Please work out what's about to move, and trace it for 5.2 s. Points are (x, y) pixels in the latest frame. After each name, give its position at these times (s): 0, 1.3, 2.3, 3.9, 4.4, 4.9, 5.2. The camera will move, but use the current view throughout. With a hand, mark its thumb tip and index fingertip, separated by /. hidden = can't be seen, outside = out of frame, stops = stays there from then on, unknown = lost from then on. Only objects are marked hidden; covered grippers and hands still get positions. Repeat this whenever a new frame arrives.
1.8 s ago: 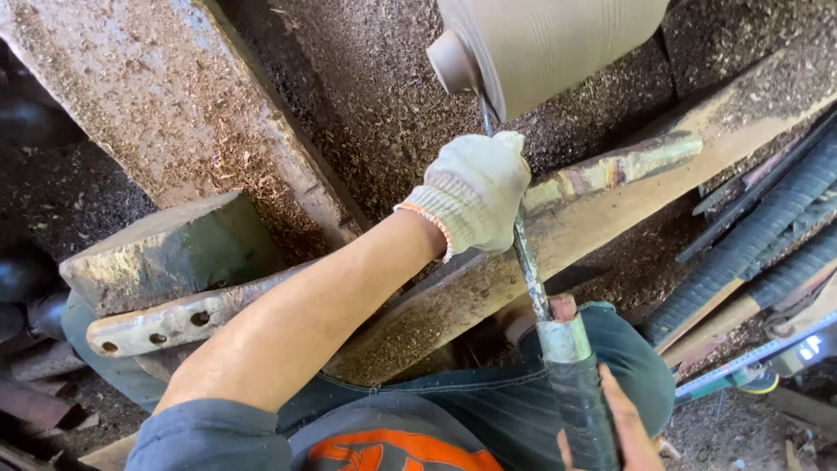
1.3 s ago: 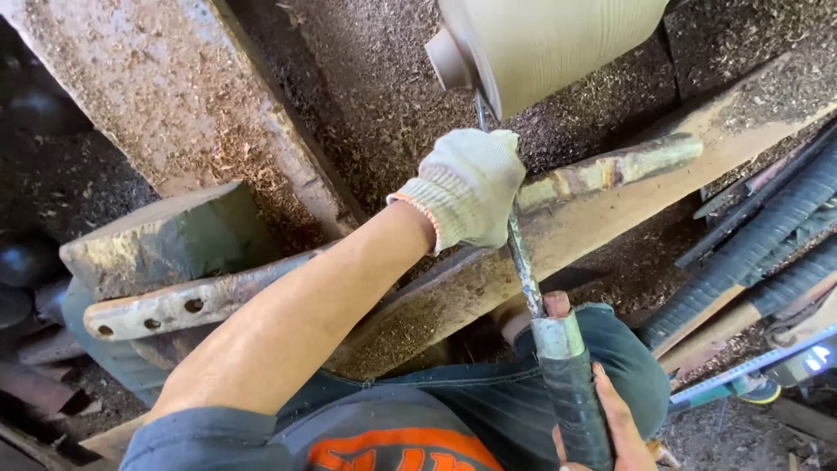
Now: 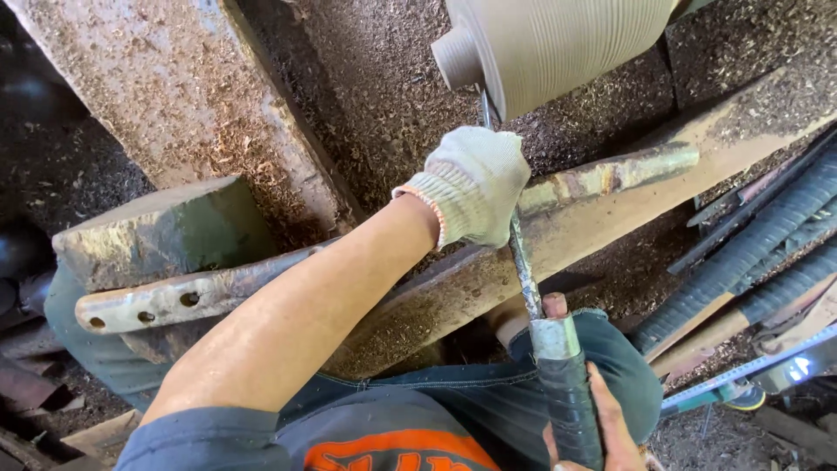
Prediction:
long turning chisel with black-wrapped handle: (555, 338) (586, 318) (550, 336) (566, 332) (576, 326) (591, 322) (595, 311)
right hand: (553, 465)/(591, 372) (602, 428)/(622, 345) (551, 460)/(583, 365) unknown

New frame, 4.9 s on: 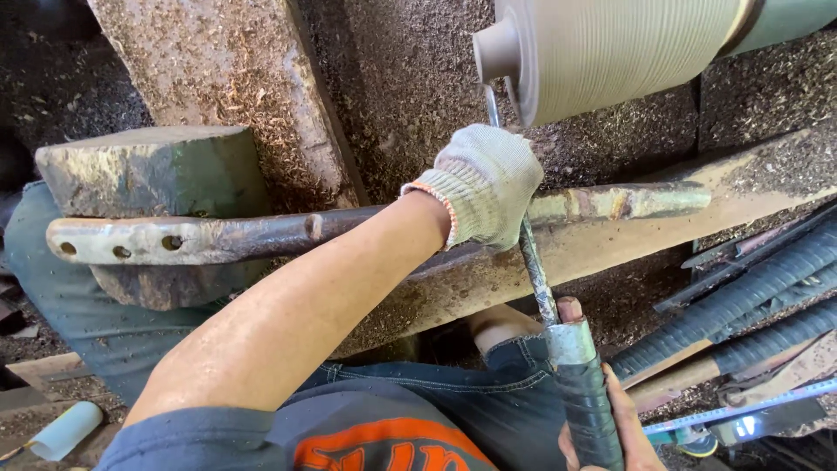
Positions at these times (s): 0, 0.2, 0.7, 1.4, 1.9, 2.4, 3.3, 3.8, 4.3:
long turning chisel with black-wrapped handle: (570, 343) (576, 332) (631, 365) (643, 276) (654, 259) hidden hidden hidden hidden
white measuring tape strip: (745, 407) (745, 407) (745, 407) (745, 407) (768, 316) (804, 135) (533, 55) (473, 58) (801, 345)
left hand: (493, 227)/(494, 203) (490, 227)/(495, 190) outside outside outside (480, 159)/(490, 155) (480, 107)/(500, 90) (477, 121)/(495, 101) (455, 223)/(460, 200)
right hand: (618, 419)/(600, 370) outside/(612, 375) (598, 466)/(612, 389) (610, 312)/(622, 298) (661, 336)/(668, 344) outside (681, 62)/(649, 70) unknown

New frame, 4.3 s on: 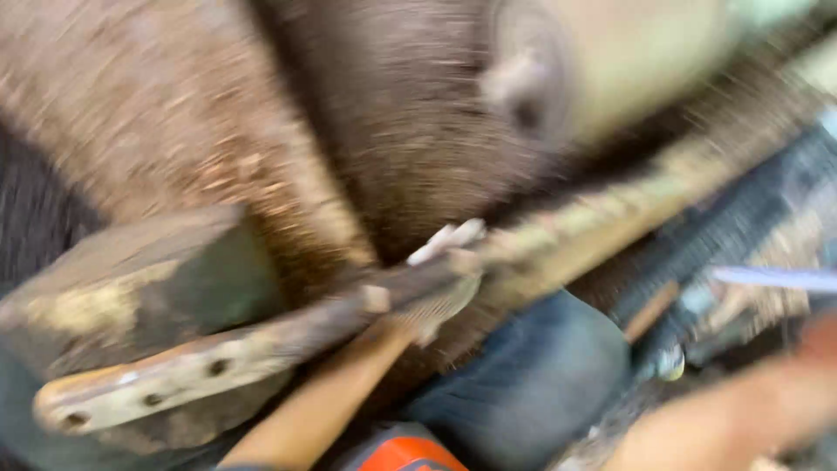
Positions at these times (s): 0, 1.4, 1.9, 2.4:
long turning chisel with black-wrapped handle: hidden outside (648, 323) (518, 328)
white measuring tape strip: (778, 277) (803, 273) stops
left hand: (486, 256)/(477, 227) (453, 183)/(442, 116) (427, 187)/(398, 141) (490, 101)/(547, 76)
right hand: (835, 245)/(824, 238) outside (613, 430)/(620, 376) (528, 374)/(507, 364)

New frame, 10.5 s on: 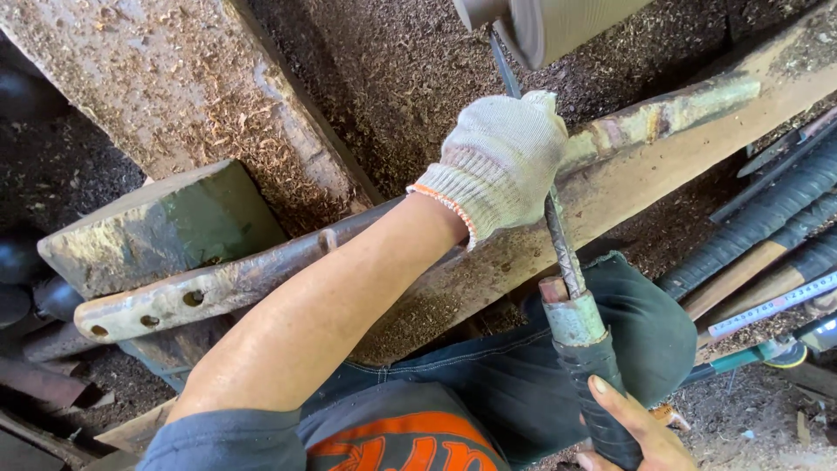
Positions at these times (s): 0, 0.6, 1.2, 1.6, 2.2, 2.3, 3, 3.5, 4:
long turning chisel with black-wrapped handle: (574, 319) (598, 306) (581, 313) (569, 318) (587, 383) (626, 351) (808, 81) (708, 93) (708, 93)
white measuring tape strip: (774, 305) (774, 305) (774, 305) (774, 305) (774, 305) (774, 305) (774, 305) outside outside
left hand: (531, 190)/(530, 142) (534, 187)/(524, 151) (530, 186)/(525, 148) (528, 194)/(532, 155) (421, 10)/outside outside outside (473, 140)/(479, 144) (455, 86)/(459, 56)
right hand: (584, 452)/(597, 387) (626, 430)/(627, 369) (594, 442)/(604, 381) (573, 453)/(590, 389) (633, 411)/(613, 380) (657, 435)/(644, 374) (744, 204)/(748, 184) (792, 219)/(802, 214) outside

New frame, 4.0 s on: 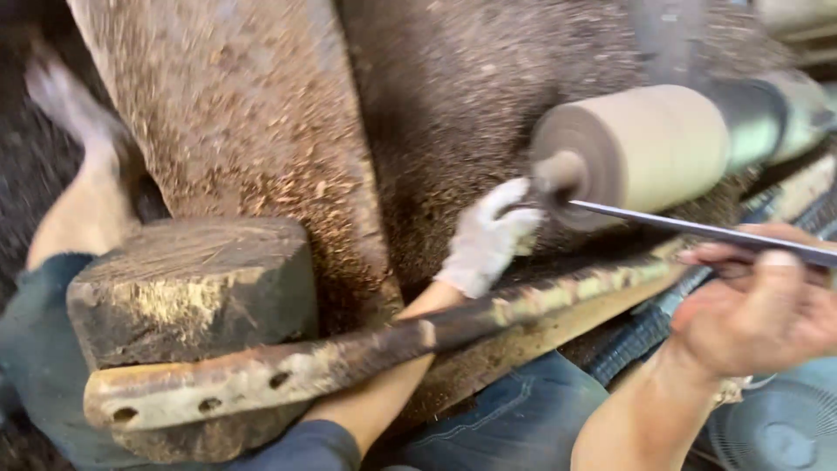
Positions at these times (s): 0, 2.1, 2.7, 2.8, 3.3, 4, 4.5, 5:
white measuring tape strip: (719, 233) hidden (470, 224) (496, 216) (506, 191) (482, 179) (470, 178) (454, 198)
left hand: (532, 214)/(525, 183) (496, 295)/(478, 259) (547, 222)/(533, 214) (544, 202)/(526, 192) (546, 181)/(526, 172) (549, 172)/(530, 164) (551, 172)/(526, 167) (636, 293)/(651, 272)

